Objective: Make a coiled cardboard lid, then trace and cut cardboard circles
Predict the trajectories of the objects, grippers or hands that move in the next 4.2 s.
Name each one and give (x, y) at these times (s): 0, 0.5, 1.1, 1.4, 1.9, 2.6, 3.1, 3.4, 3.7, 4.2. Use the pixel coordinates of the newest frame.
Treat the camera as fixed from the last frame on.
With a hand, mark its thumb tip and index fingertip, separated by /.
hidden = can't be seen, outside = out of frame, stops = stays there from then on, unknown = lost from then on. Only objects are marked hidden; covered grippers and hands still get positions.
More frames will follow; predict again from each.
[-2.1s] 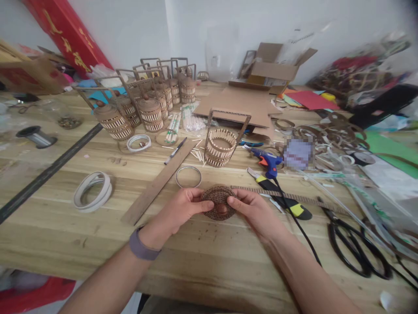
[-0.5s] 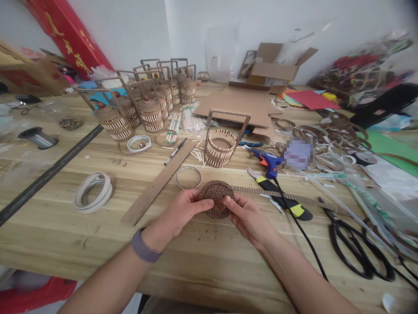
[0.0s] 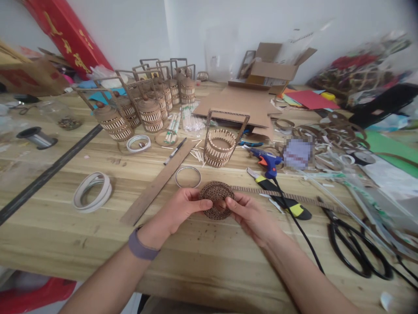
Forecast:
coiled cardboard lid with knob: (216, 201) (217, 202) (219, 201) (218, 201) (216, 201) (219, 195) (215, 195) (216, 192) (217, 190) (219, 193)
left hand: (217, 204)/(217, 202) (218, 199)/(219, 203) (216, 204)/(217, 200) (217, 202)/(217, 199) (217, 205)/(217, 200) (216, 200)/(214, 196) (216, 198)/(216, 193) (216, 197)/(215, 190) (216, 198)/(212, 191) (214, 194)/(216, 194)
right hand: (225, 198)/(222, 206) (224, 195)/(219, 204) (229, 194)/(224, 199) (229, 194)/(225, 199) (227, 199)/(221, 201) (230, 195)/(225, 198) (223, 202)/(218, 194) (224, 197)/(219, 191) (224, 197)/(220, 192) (230, 193)/(222, 193)

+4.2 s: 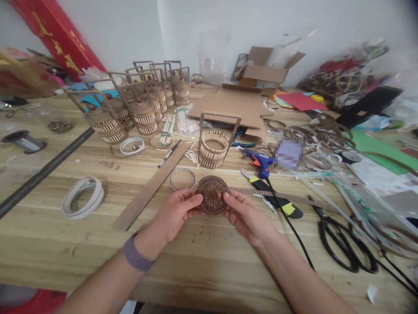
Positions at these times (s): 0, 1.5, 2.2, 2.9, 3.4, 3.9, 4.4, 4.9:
left hand: (207, 196)/(210, 196) (211, 203)/(212, 199) (210, 201)/(212, 202) (208, 200)/(210, 199) (208, 201)/(211, 198) (208, 202)/(211, 200) (212, 204)/(214, 202) (207, 197)/(211, 198)
right hand: (222, 194)/(215, 195) (219, 200)/(213, 197) (219, 201)/(213, 204) (226, 193)/(216, 194) (228, 190)/(219, 194) (227, 195)/(219, 199) (223, 198)/(218, 203) (226, 191)/(219, 197)

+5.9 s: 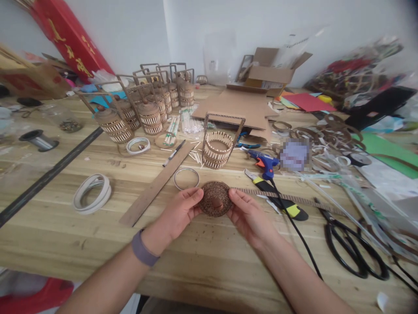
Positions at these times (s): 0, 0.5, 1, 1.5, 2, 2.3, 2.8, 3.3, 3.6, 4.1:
coiled cardboard lid with knob: (215, 199) (216, 200) (218, 199) (215, 202) (214, 201) (212, 198) (214, 181) (218, 137) stops
left hand: (207, 190)/(211, 195) (209, 192)/(211, 198) (211, 197)/(213, 198) (208, 194)/(208, 196) (213, 196)/(212, 197) (209, 190)/(209, 192) (198, 184)/(206, 185) (195, 182)/(198, 199) (197, 182)/(199, 207) (202, 185)/(206, 204)
right hand: (229, 190)/(225, 193) (228, 190)/(219, 196) (232, 189)/(222, 194) (227, 193)/(218, 197) (222, 197)/(215, 196) (221, 194)/(218, 189) (223, 184)/(218, 178) (227, 136)/(225, 133) (227, 134)/(226, 133) (226, 136)/(224, 129)

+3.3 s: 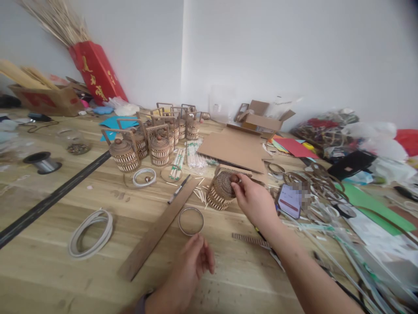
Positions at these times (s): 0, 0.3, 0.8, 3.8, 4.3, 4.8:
curled brown paper strip: hidden hidden hidden (226, 238) (287, 229) (338, 221)
left hand: (207, 234)/(206, 250) (208, 234)/(206, 260) (213, 238)/(213, 257) (192, 280)/(204, 281) (146, 213)/(149, 216) (196, 260)/(200, 262)
right hand: (234, 185)/(231, 179) (233, 182)/(232, 178) (232, 182)/(230, 173) (242, 277)/(226, 272) unknown

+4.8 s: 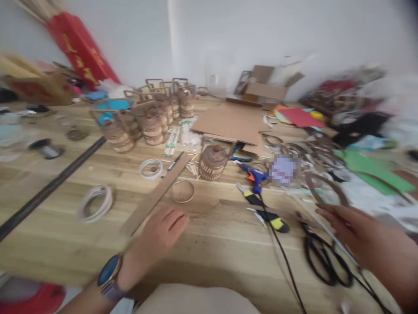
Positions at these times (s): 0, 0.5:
left hand: (181, 218)/(186, 220) (193, 232)/(200, 236)
right hand: (324, 210)/(323, 212) (324, 170)/(341, 157)

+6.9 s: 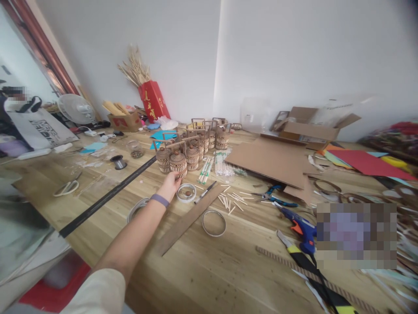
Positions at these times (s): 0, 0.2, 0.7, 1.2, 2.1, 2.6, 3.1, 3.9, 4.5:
large flat cardboard sheet: (270, 160) (270, 160) (270, 160) (270, 160) (270, 156) (287, 137) (274, 155) (280, 144) (289, 138)
cardboard sheet with flaps: (302, 193) (302, 193) (302, 193) (302, 193) (302, 193) (302, 193) (302, 193) (278, 156) (297, 153)
left hand: (180, 163)/(182, 164) (183, 167)/(183, 166) (219, 244)/(222, 243) (210, 228)/(221, 234) (207, 231)/(219, 234) stops

